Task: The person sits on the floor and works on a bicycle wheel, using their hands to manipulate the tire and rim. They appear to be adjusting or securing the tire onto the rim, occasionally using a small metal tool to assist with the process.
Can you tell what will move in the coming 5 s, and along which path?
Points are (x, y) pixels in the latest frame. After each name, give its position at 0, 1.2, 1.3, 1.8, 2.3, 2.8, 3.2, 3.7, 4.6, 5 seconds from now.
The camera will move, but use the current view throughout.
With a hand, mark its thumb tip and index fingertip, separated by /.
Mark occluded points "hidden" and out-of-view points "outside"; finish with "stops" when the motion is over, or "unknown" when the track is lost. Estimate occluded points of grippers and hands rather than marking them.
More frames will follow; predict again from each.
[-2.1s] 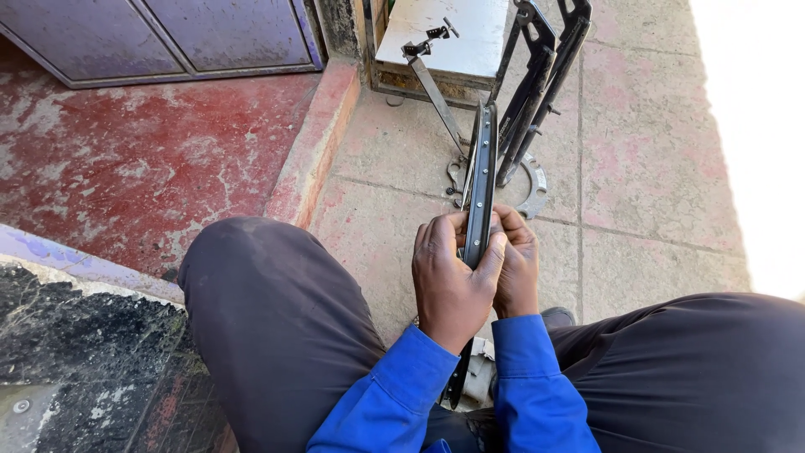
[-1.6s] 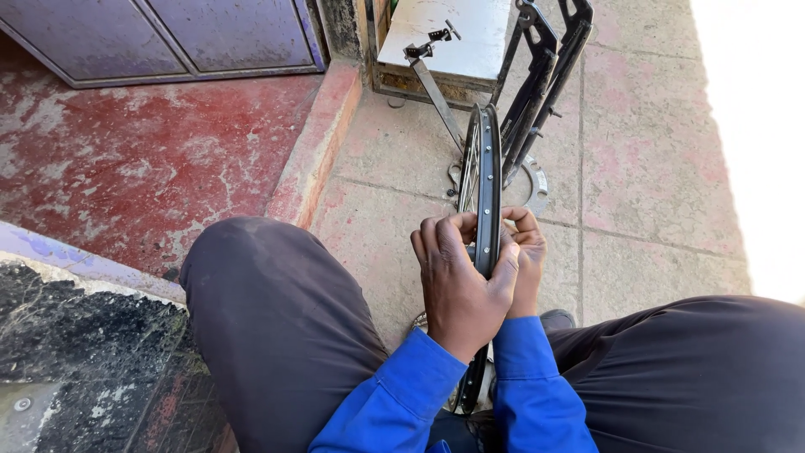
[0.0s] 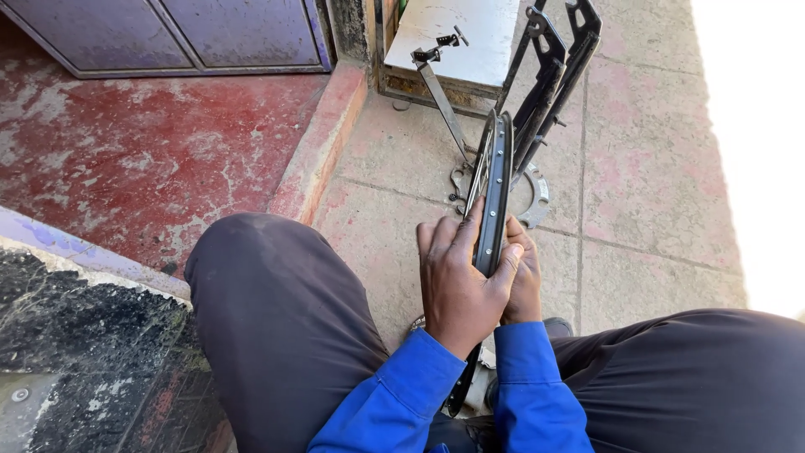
right hand: (492, 238)/(484, 219) (497, 241)/(489, 221) (496, 239)/(489, 220) (494, 239)/(487, 220) (496, 240)/(489, 219) (519, 218)/(504, 231) (514, 234)/(495, 220) (517, 225)/(500, 222) (503, 225)/(485, 223) (499, 221)/(490, 222)

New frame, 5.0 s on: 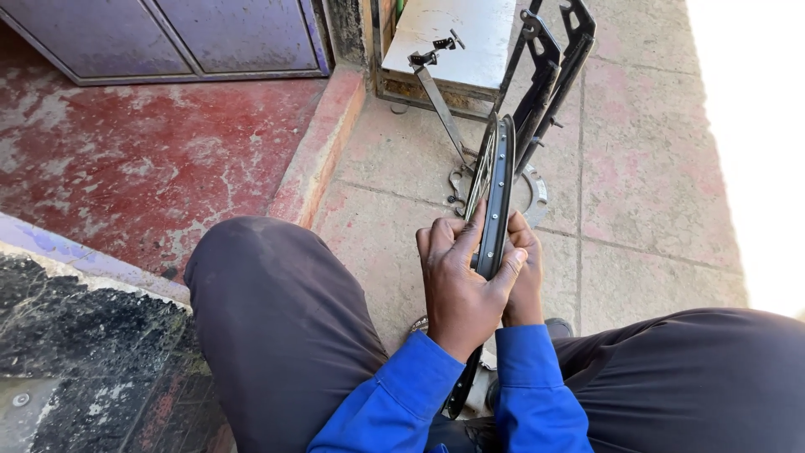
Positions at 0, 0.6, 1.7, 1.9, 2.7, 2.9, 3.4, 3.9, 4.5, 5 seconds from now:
black spoked bicycle wheel: (485, 259) (458, 251) (464, 248) (468, 251) (482, 240) (476, 231) (480, 237) (489, 234) (490, 235) (461, 231)
left hand: (523, 255)/(487, 198) (494, 236)/(453, 184) (498, 240)/(461, 183) (501, 242)/(466, 186) (522, 262)/(479, 197) (506, 258)/(477, 215) (503, 244)/(481, 201) (512, 242)/(490, 191) (515, 242)/(492, 198) (501, 222)/(472, 186)
right hand: (499, 223)/(490, 224) (474, 232)/(478, 220) (488, 239)/(478, 229) (489, 240)/(482, 234) (495, 240)/(487, 212) (504, 203)/(489, 202) (521, 183)/(495, 190) (532, 182)/(510, 192) (525, 187)/(492, 191) (482, 202)/(470, 204)

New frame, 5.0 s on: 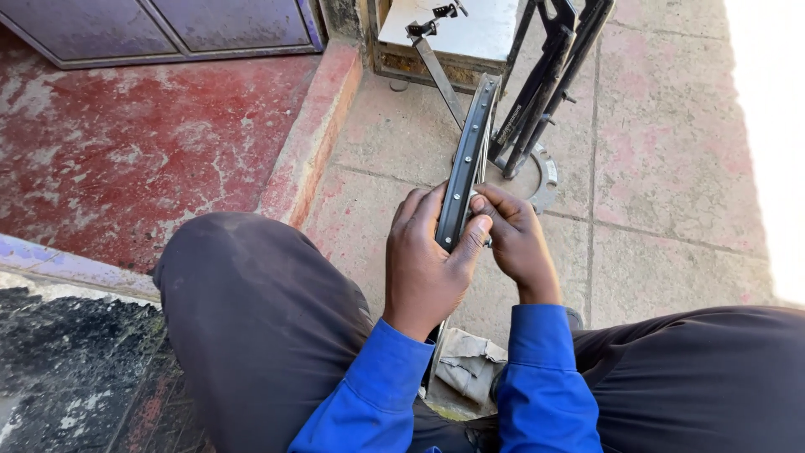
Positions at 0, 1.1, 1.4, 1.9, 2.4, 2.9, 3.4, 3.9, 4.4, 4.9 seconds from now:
round silver spoke wrench: (475, 196) hidden hidden hidden hidden hidden (490, 191) stops
left hand: (495, 222)/(464, 181) (486, 225)/(459, 186) (486, 226)/(456, 181) (482, 220)/(453, 175) (478, 221)/(449, 175) (489, 226)/(459, 178) (474, 222)/(448, 179) (480, 224)/(457, 191) (475, 226)/(456, 206) (478, 228)/(458, 200)
right hand: (478, 196)/(464, 197) (467, 196)/(472, 187) (465, 198)/(466, 194) (475, 209)/(459, 190) (460, 213)/(460, 204) (475, 198)/(468, 193) (509, 182)/(498, 173) (487, 201)/(494, 161) (477, 208)/(497, 163) (475, 210)/(498, 163)

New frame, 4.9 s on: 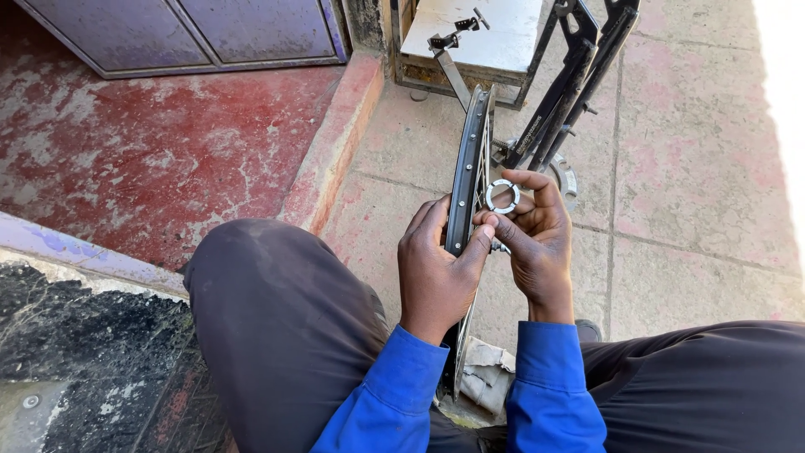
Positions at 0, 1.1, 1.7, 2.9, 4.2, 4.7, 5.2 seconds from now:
black spoked bicycle wheel: (462, 239) (465, 239) (471, 241) (466, 241) (472, 244) (484, 247) (484, 257)
left hand: (492, 235)/(472, 207) (497, 239)/(469, 192) (502, 242)/(474, 194) (497, 236)/(469, 184) (509, 241)/(477, 191) (525, 264)/(471, 199) (501, 264)/(481, 228)
right hand: (490, 217)/(513, 171) (478, 210)/(475, 205) (477, 205)/(476, 210) (495, 208)/(480, 198) (499, 211)/(481, 216) (499, 206)/(482, 207) (501, 198)/(496, 195)

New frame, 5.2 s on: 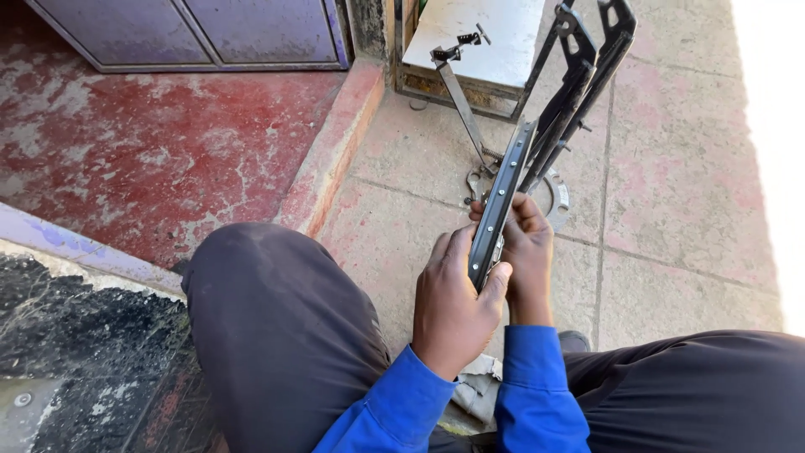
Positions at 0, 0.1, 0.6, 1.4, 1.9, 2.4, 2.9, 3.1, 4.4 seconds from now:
black spoked bicycle wheel: (483, 262) (476, 263) (455, 255) (456, 253) (462, 257) (461, 257) (469, 260) (475, 258) (486, 256)
round silver spoke wrench: hidden (505, 203) (467, 217) (471, 210) hidden hidden hidden (496, 220) hidden
left hand: (501, 269)/(482, 233) (496, 267)/(481, 231) (473, 239)/(448, 196) (478, 243)/(448, 193) (491, 250)/(465, 203) (491, 252)/(465, 204) (503, 259)/(472, 207) (509, 255)/(469, 190) (503, 185)/(487, 168)
right hand: (501, 205)/(495, 202) (498, 208)/(496, 205) (465, 231)/(461, 215) (481, 217)/(463, 206) (488, 209)/(482, 206) (467, 240)/(483, 210) (498, 209)/(493, 217) (512, 214)/(489, 225) (508, 233)/(500, 199)

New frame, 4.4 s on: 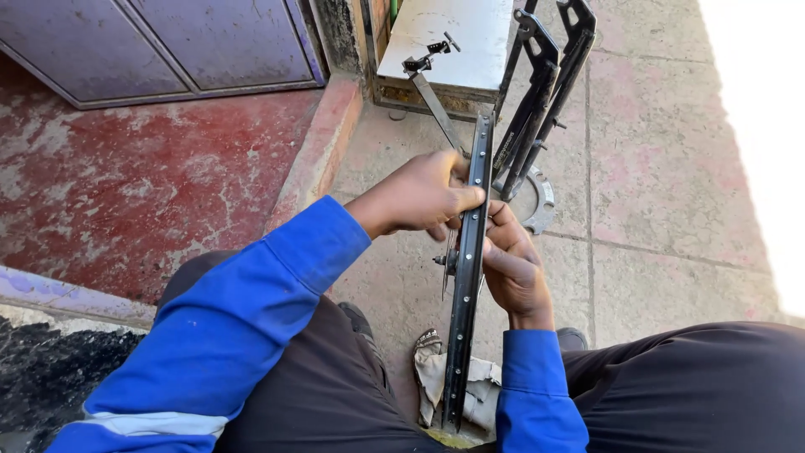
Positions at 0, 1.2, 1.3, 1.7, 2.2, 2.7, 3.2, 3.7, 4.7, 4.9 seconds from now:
left hand: (477, 194)/(463, 178) (478, 192)/(478, 184) (479, 193)/(479, 185) (469, 190)/(470, 182) (468, 189)/(470, 185) (475, 197)/(460, 232) (470, 179)/(467, 194) (475, 198)/(472, 209) (470, 184)/(457, 182) (474, 188)/(459, 186)
right hand: (485, 241)/(477, 208) (508, 217)/(484, 201) (507, 208)/(479, 211) (509, 213)/(479, 201) (511, 206)/(476, 206) (513, 202)/(493, 212) (493, 202)/(474, 211) (486, 206)/(482, 216) (490, 215)/(475, 205) (496, 213)/(475, 211)

